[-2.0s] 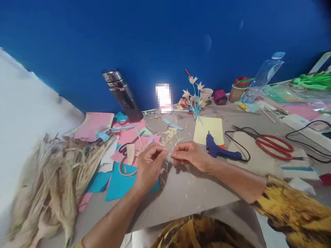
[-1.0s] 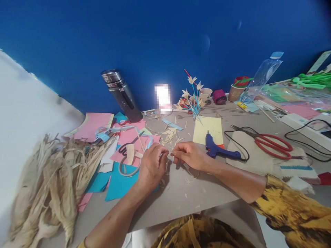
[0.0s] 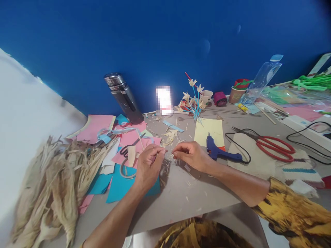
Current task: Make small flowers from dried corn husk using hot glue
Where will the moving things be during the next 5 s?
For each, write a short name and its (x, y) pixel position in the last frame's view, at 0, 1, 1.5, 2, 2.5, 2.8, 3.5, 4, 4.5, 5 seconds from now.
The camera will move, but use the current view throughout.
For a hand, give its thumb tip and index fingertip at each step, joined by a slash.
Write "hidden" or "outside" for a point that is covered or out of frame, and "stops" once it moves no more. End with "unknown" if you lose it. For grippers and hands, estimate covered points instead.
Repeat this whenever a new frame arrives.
thin corn husk strip: (169, 152) (168, 154) (172, 156) (172, 156) (171, 156) (172, 154) (171, 159) (170, 158) stops
left hand: (164, 151)/(168, 156) (168, 151)/(172, 151) (172, 156)/(174, 153) (174, 158)/(173, 158) (173, 156)/(171, 156) (174, 158)/(175, 154) (173, 157)/(172, 156) (172, 156)/(168, 158) (174, 158)/(172, 157) (173, 156)/(171, 159)
right hand: (173, 154)/(173, 156) (173, 154)/(173, 157) (173, 155)/(175, 160) (173, 158)/(173, 162) (169, 161)/(174, 163) (170, 161)/(170, 163) (169, 166)/(171, 161) (170, 162)/(171, 167) stops

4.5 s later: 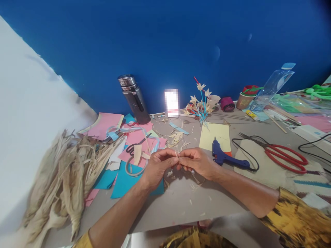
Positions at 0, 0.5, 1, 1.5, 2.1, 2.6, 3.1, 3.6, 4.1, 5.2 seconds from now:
thin corn husk strip: (178, 158) (177, 157) (178, 157) (175, 158) (178, 157) (179, 156) (179, 159) (178, 155) (170, 151) (189, 214)
left hand: (180, 159)/(178, 158) (180, 157)/(177, 160) (180, 157)/(175, 161) (177, 158)/(174, 163) (181, 160)/(179, 163) (183, 159)/(182, 162) (185, 164)/(183, 166) (183, 163)/(181, 164) (172, 149)/(168, 154) (197, 219)/(191, 219)
right hand: (176, 159)/(178, 167) (175, 160)/(177, 167) (177, 164)/(176, 168) (176, 162)/(176, 160) (177, 155)/(178, 161) (178, 157)/(177, 160) (180, 160)/(178, 165) (178, 158)/(177, 162) (202, 127)/(201, 130) (217, 193)/(217, 202)

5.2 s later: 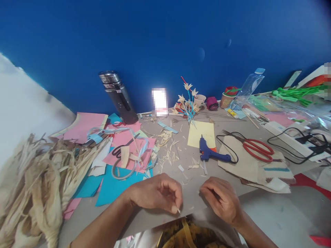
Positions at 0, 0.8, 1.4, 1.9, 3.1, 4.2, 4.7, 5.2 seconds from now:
thin corn husk strip: (178, 210) (175, 182) (157, 148) (159, 150) (164, 154) hidden hidden hidden
pale corn husk petal: hidden hidden (167, 133) (169, 131) (165, 148) (167, 151) (164, 149) (167, 150)
left hand: (185, 213)/(180, 214) (178, 188)/(174, 186) (159, 150)/(157, 155) (160, 151)/(158, 156) (165, 153)/(163, 156) (168, 155)/(165, 157) (166, 152)/(164, 154) (167, 155)/(165, 160)
right hand: (204, 186)/(204, 194) (205, 156)/(207, 162) (175, 131)/(173, 131) (173, 132)/(171, 131) (167, 153)/(169, 157) stops

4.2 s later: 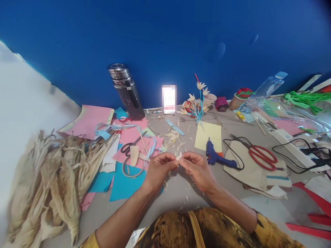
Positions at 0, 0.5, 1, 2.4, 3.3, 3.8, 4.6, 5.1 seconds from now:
pale corn husk petal: (179, 157) (176, 154) (179, 156) (183, 163) (174, 161) (170, 157) (167, 154) (173, 167)
pale corn husk petal: hidden hidden hidden hidden (174, 131) (174, 129) (173, 150) (177, 168)
left hand: (181, 162)/(176, 162) (178, 158)/(175, 159) (179, 160)/(176, 164) (183, 168)/(178, 173) (176, 165)/(171, 171) (173, 160)/(168, 166) (171, 158)/(167, 163) (179, 174)/(173, 177)
right hand: (179, 160)/(179, 163) (179, 160)/(178, 162) (178, 159)/(180, 163) (192, 161)/(193, 166) (178, 132)/(175, 130) (179, 130)/(175, 129) (173, 154)/(173, 150) (178, 171)/(177, 167)

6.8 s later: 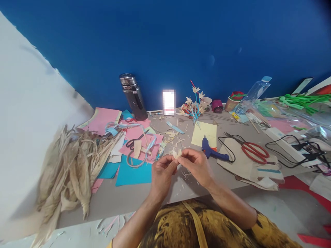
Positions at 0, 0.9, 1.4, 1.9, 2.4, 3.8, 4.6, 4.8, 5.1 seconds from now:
pale corn husk petal: (175, 154) (181, 153) (186, 153) (184, 151) (185, 151) (192, 151) stops
pale corn husk petal: (179, 153) (185, 154) (194, 156) (191, 157) (192, 157) hidden (195, 157) stops
blue hot glue gun: (209, 150) (209, 150) (209, 150) (209, 150) (208, 149) (218, 167) (220, 166) (217, 167) (221, 165)
left hand: (180, 158)/(178, 165) (184, 157)/(182, 161) (191, 158)/(188, 161) (191, 156)/(185, 162) (191, 157)/(186, 161) (195, 156)/(192, 159) stops
right hand: (178, 157)/(179, 162) (185, 157)/(187, 158) (194, 157)/(195, 161) (210, 154)/(209, 150) (213, 156)/(212, 149) (228, 172)/(215, 168) (230, 173)/(216, 167) (226, 173)/(214, 168) (231, 171)/(218, 165)

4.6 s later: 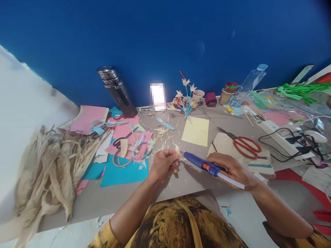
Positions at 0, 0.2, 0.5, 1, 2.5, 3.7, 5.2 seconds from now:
pale corn husk petal: (177, 149) (177, 150) (176, 149) (176, 149) (179, 152) (179, 158) (166, 144)
pale corn husk petal: (182, 156) (182, 156) (182, 156) (182, 156) (184, 157) (183, 161) (172, 143)
blue hot glue gun: (205, 165) (202, 166) (206, 164) (201, 161) (198, 144) stops
left hand: (181, 154)/(178, 159) (181, 154)/(178, 159) (180, 153)/(177, 159) (180, 153)/(177, 159) (183, 159)/(180, 162) (184, 163)/(181, 170) (173, 148)/(169, 152)
right hand: (214, 172)/(202, 165) (211, 172)/(201, 166) (215, 170)/(204, 163) (206, 166)/(202, 158) (184, 154)/(187, 158) (186, 159)/(186, 161) (181, 159)/(183, 164)

